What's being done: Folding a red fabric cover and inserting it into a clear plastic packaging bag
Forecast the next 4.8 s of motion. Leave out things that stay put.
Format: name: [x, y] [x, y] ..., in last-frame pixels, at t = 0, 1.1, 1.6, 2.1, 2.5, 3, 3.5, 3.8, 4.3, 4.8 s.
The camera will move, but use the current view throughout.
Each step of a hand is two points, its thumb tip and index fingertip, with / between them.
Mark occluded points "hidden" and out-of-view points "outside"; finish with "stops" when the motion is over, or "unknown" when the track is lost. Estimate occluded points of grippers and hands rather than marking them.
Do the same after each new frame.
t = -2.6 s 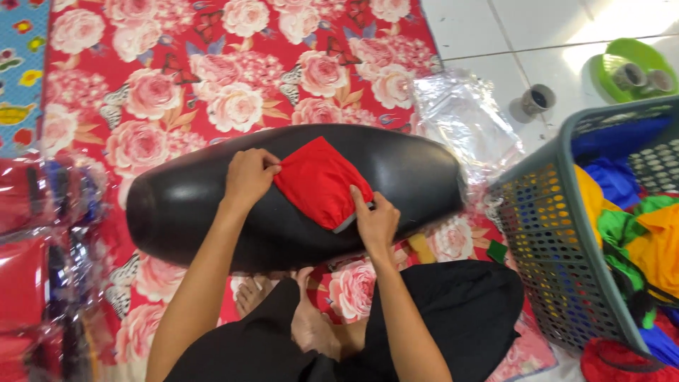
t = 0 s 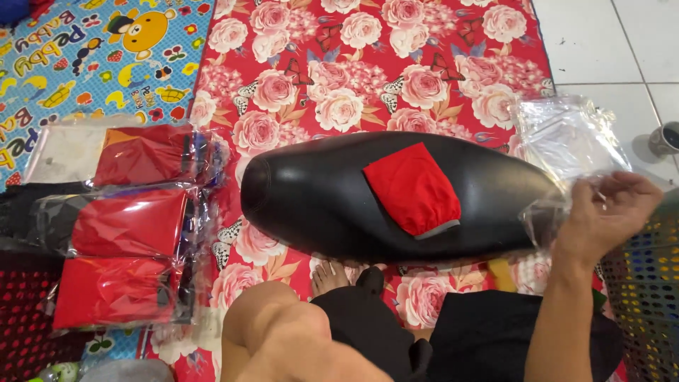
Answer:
clear plastic packaging bag: [568, 207] [381, 172] [350, 150] [371, 174] [411, 197] [346, 166] [334, 180] [327, 183] [319, 183] [316, 170]
left hand: [343, 370]/[336, 381] [351, 152]/[367, 155] [317, 142]/[336, 135] [343, 169]/[346, 161] [355, 180]/[310, 159] [318, 168]/[318, 162] [318, 174]/[304, 172] [312, 168]/[308, 165] [282, 169]/[279, 171] [341, 201]/[342, 186]
right hand: [581, 178]/[620, 180] [350, 231]/[331, 209] [400, 198]/[411, 192] [405, 200]/[406, 205] [417, 195]/[426, 197] [347, 207]/[328, 195] [337, 223]/[317, 214] [332, 233]/[318, 228] [342, 208]/[340, 205] [356, 194]/[344, 186]

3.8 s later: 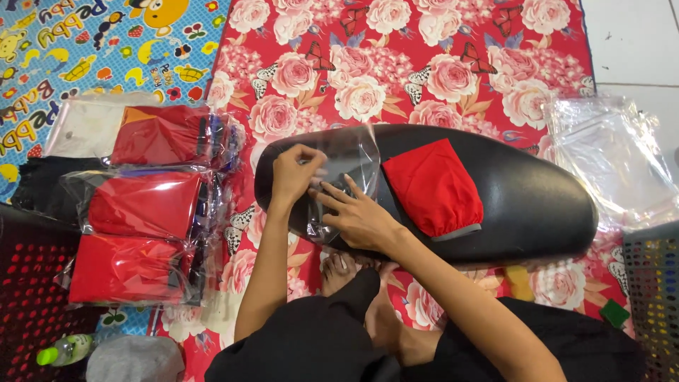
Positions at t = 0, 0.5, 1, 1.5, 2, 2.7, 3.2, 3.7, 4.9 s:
clear plastic packaging bag: [343, 175] [335, 175] [333, 161] [337, 159] [330, 167] [334, 161] [328, 166] [330, 162] [333, 164]
left hand: [329, 159]/[324, 156] [298, 158]/[295, 159] [357, 196]/[359, 180] [340, 189]/[344, 184] [359, 186]/[359, 184] [354, 191]/[357, 178] [351, 190]/[353, 178] [354, 185]/[355, 185] [367, 201]/[367, 197]
right hand: [344, 226]/[331, 221] [357, 202]/[354, 199] [373, 189]/[360, 180] [392, 173]/[385, 166] [389, 182]/[377, 182] [391, 176]/[393, 166] [357, 206]/[353, 192] [359, 208]/[355, 188] [429, 221]/[454, 213]

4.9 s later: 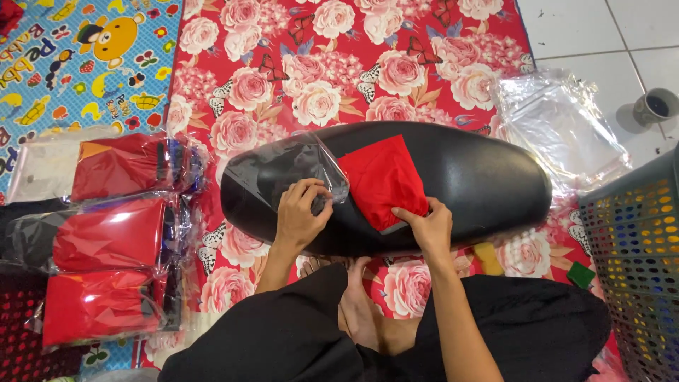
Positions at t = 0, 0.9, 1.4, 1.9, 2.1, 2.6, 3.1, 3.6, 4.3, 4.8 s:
red fabric cover with gray trim: [383, 181] [376, 239] [341, 234] [334, 231] [339, 225] [352, 214] [350, 213] [351, 211] [364, 203] [362, 202]
clear plastic packaging bag: [289, 170] [301, 158] [302, 164] [309, 169] [316, 171] [333, 167] [319, 146] stops
left hand: [328, 201]/[326, 197] [318, 173]/[313, 172] [310, 178]/[311, 179] [322, 185]/[320, 177] [325, 190]/[327, 185] [319, 193]/[321, 172] [318, 151]/[289, 115] [306, 159]/[297, 146] [314, 209]/[319, 182] [313, 186]/[313, 183]
right hand: [390, 211]/[414, 200] [406, 245]/[404, 218] [367, 239]/[360, 214] [360, 230]/[353, 208] [362, 223]/[358, 202] [374, 219]/[374, 201] [375, 219]/[375, 203] [376, 216]/[377, 198] [393, 213]/[393, 197] [392, 211]/[393, 199]

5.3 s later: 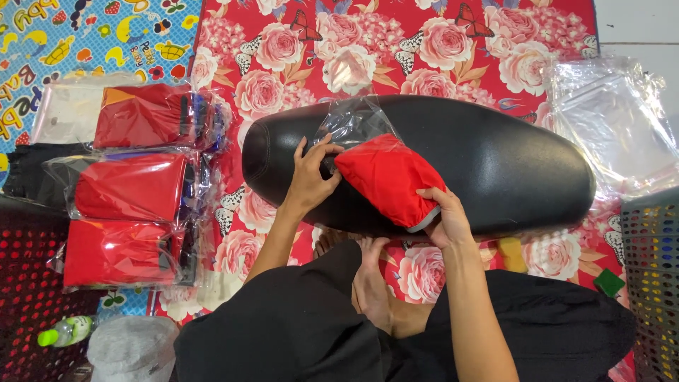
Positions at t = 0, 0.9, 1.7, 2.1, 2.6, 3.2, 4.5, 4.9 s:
red fabric cover with gray trim: [388, 181] [388, 180] [385, 186] [384, 182] [384, 181] [380, 184] [381, 181] [374, 173]
clear plastic packaging bag: [355, 119] [346, 131] [340, 132] [338, 134] [333, 135] [340, 140] [339, 139] [336, 136]
left hand: [340, 172]/[342, 152] [344, 178]/[336, 187] [341, 183]/[333, 194] [345, 186]/[337, 197] [334, 182]/[325, 173] [373, 180]/[367, 177] [357, 182]/[349, 172] [355, 181]/[351, 171]
right hand: [415, 191]/[419, 178] [413, 193]/[419, 178] [408, 196]/[412, 177] [408, 196]/[413, 179] [408, 196]/[414, 180] [401, 197]/[405, 181] [396, 195]/[410, 181] [389, 185]/[399, 171]

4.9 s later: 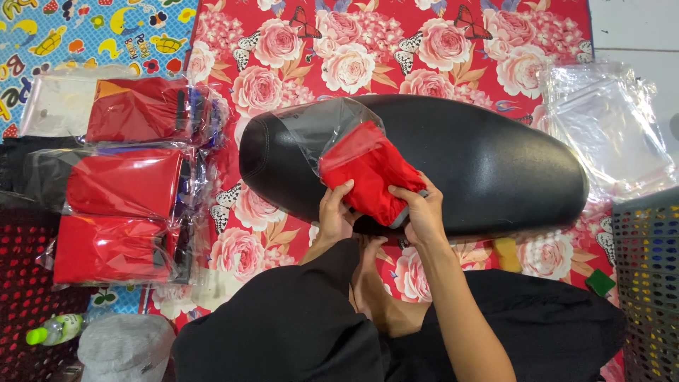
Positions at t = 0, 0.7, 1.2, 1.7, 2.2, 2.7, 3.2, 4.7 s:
red fabric cover with gray trim: [371, 173] [371, 172] [376, 173] [373, 172] [367, 164] [357, 157] [355, 152] [390, 146]
clear plastic packaging bag: [334, 135] [334, 137] [334, 134] [334, 135] [333, 137] [332, 143] [344, 144] [399, 157]
left hand: [352, 180]/[348, 170] [354, 180]/[348, 169] [336, 163]/[336, 162] [337, 178]/[345, 175] [343, 184]/[350, 184] [350, 184]/[354, 169] [409, 176]/[422, 157] [419, 227]/[436, 216]
right hand: [387, 185]/[397, 171] [386, 184]/[397, 170] [386, 186]/[398, 171] [387, 186]/[399, 173] [381, 179]/[394, 168] [370, 180]/[383, 165] [378, 183]/[386, 172] [412, 144]/[407, 165]

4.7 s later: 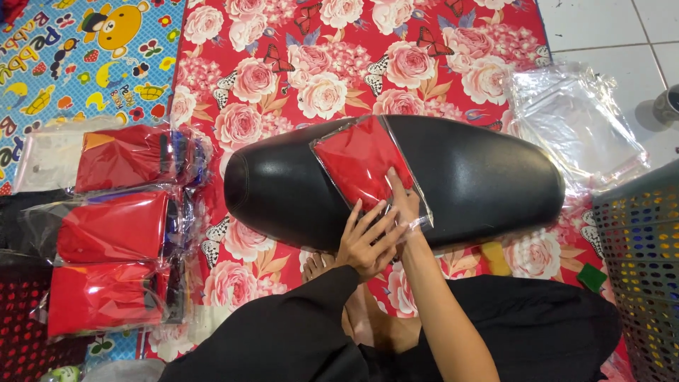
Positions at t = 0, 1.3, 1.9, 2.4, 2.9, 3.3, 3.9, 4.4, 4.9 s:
red fabric cover with gray trim: [361, 162] [363, 160] [365, 158] [359, 147] [359, 149] [356, 152] [356, 148] [352, 151] [351, 153]
left hand: [395, 236]/[408, 224] [377, 239]/[381, 242] [378, 240]/[384, 245] [410, 182]/[424, 162] [401, 203]/[416, 177] [398, 200]/[415, 183] [397, 201]/[395, 187] [400, 201]/[395, 190] [396, 200]/[395, 195]
right hand: [378, 159]/[381, 179] [384, 186]/[390, 178] [395, 184]/[397, 185] [398, 187]/[400, 188] [392, 197]/[397, 191] [396, 231]/[398, 224] [341, 175]/[335, 154] [336, 160]/[334, 139] [333, 161]/[331, 134]

